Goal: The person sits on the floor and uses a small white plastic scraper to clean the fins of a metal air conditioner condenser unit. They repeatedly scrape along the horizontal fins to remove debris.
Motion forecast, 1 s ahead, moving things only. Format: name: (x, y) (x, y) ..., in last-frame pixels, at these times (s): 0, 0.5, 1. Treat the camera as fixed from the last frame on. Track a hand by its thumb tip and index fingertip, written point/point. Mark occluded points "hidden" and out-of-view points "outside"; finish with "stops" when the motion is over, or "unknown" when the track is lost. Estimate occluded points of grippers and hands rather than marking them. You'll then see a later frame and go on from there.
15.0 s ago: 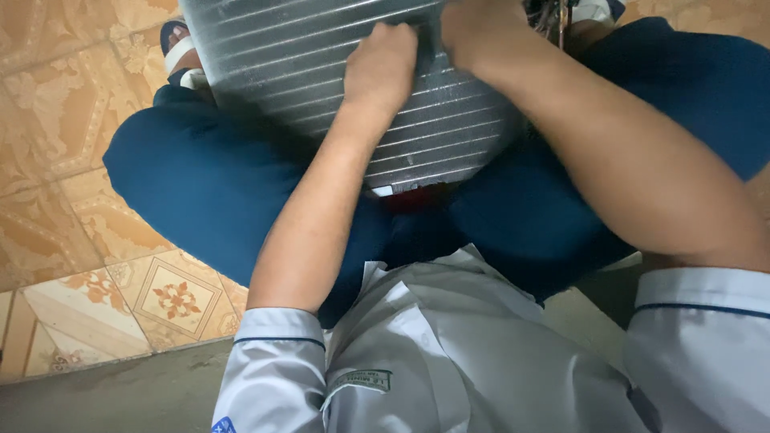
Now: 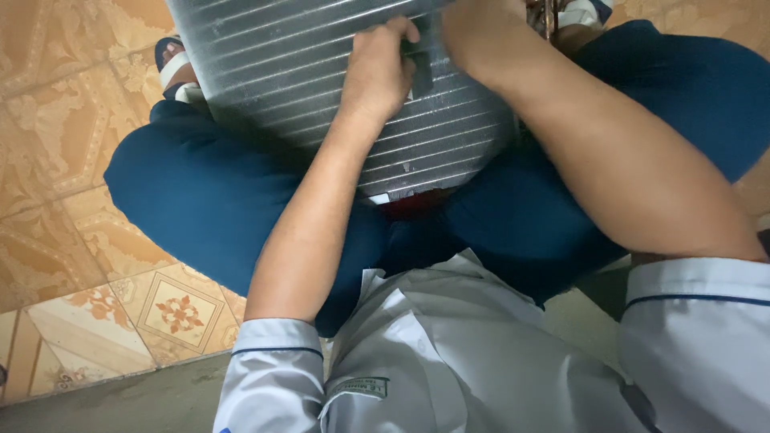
left hand: (396, 71)/(409, 40) (397, 68)/(418, 28) (397, 70)/(416, 24)

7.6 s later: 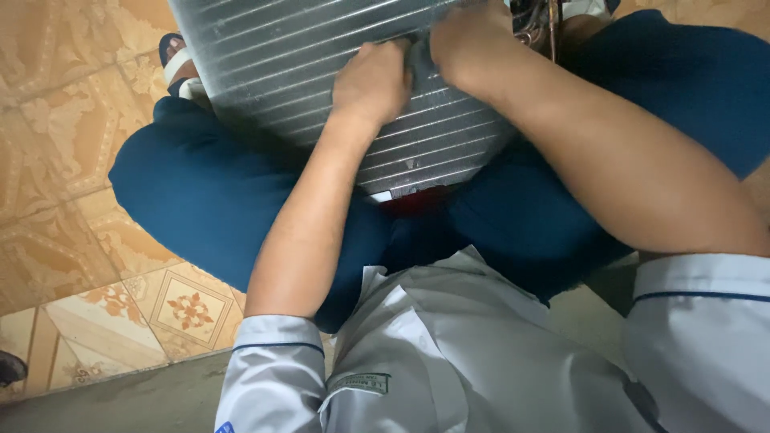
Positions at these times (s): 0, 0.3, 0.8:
small dark flat scraper: (420, 63) (425, 40) (417, 49)
left hand: (399, 77)/(401, 57) (391, 80)/(406, 20) (376, 79)/(396, 41)

